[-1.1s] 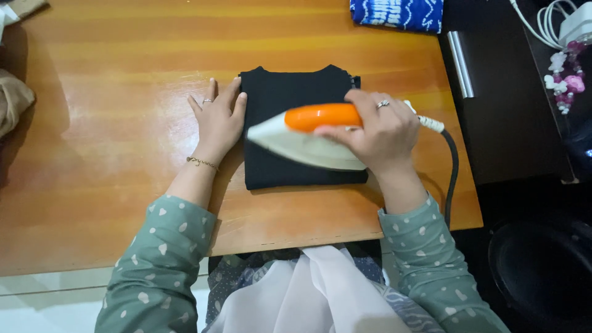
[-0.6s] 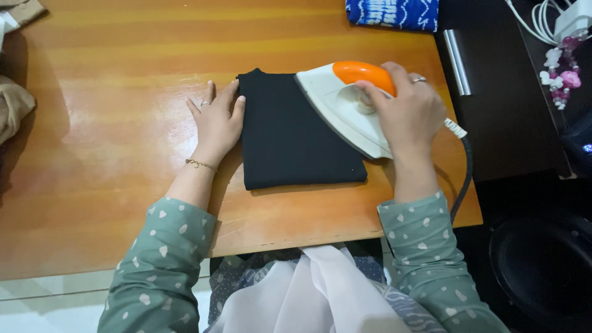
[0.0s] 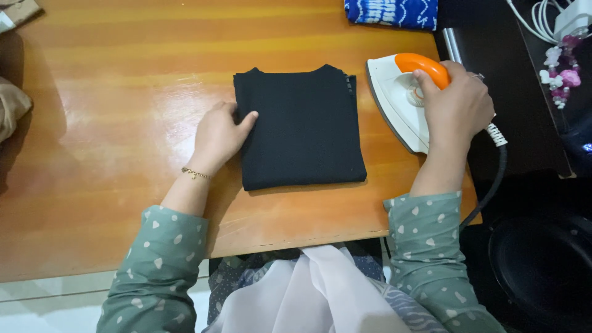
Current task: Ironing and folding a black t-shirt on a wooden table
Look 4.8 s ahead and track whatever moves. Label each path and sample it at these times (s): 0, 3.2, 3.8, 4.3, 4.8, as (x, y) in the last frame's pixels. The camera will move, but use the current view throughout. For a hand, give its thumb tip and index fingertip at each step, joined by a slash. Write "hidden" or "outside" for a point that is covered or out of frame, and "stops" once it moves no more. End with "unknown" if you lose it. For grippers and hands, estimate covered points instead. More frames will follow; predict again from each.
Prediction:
white iron with orange handle: (418, 100) (421, 100) (398, 118) (419, 123) (413, 115)
folded black t-shirt: (301, 129) (377, 9) stops
left hand: (253, 113)/(240, 121) outside (51, 97)/(14, 54) outside outside
right hand: (418, 71)/(443, 67) (419, 87)/(446, 67) (401, 98)/(423, 88) (423, 99)/(442, 95) (419, 92)/(439, 86)

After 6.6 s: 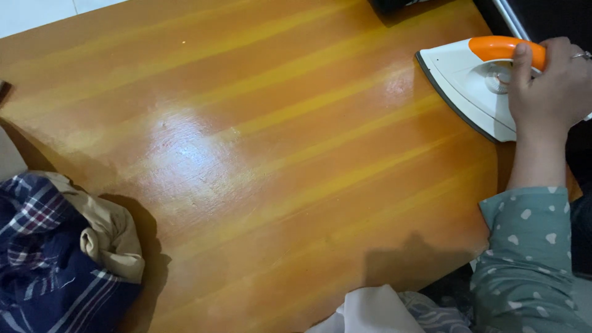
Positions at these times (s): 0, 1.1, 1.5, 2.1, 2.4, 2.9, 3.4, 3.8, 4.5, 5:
white iron with orange handle: (495, 88) (521, 94) (539, 106) outside outside outside stops
maroon and white striped garment: hidden hidden hidden hidden (369, 122) (383, 139) (411, 71) (426, 132) (463, 115) (388, 140)
right hand: (523, 41)/(544, 49) (572, 59)/(588, 71) (579, 65)/outside outside outside (407, 157)/(414, 112) outside (548, 97)/(529, 96) outside (421, 159)/(472, 46)

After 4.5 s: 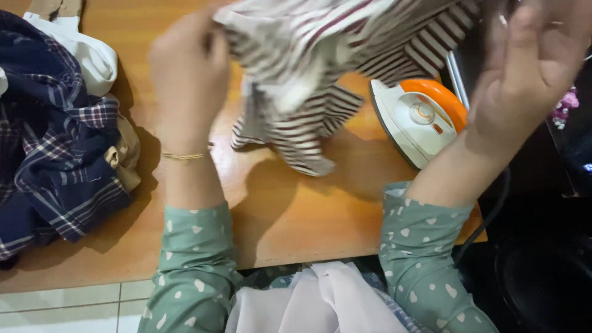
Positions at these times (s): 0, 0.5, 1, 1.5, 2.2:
maroon and white striped garment: (314, 69) (249, 78) (343, 85) (365, 103) (308, 131)
left hand: (214, 33)/(229, 18) (204, 11)/(221, 15) (294, 105)/(272, 59) (242, 95)/(254, 74) (142, 57)/(132, 57)
right hand: (524, 12)/outside (302, 113)/(311, 20) (536, 4)/outside (580, 128)/outside (421, 65)/(435, 16)

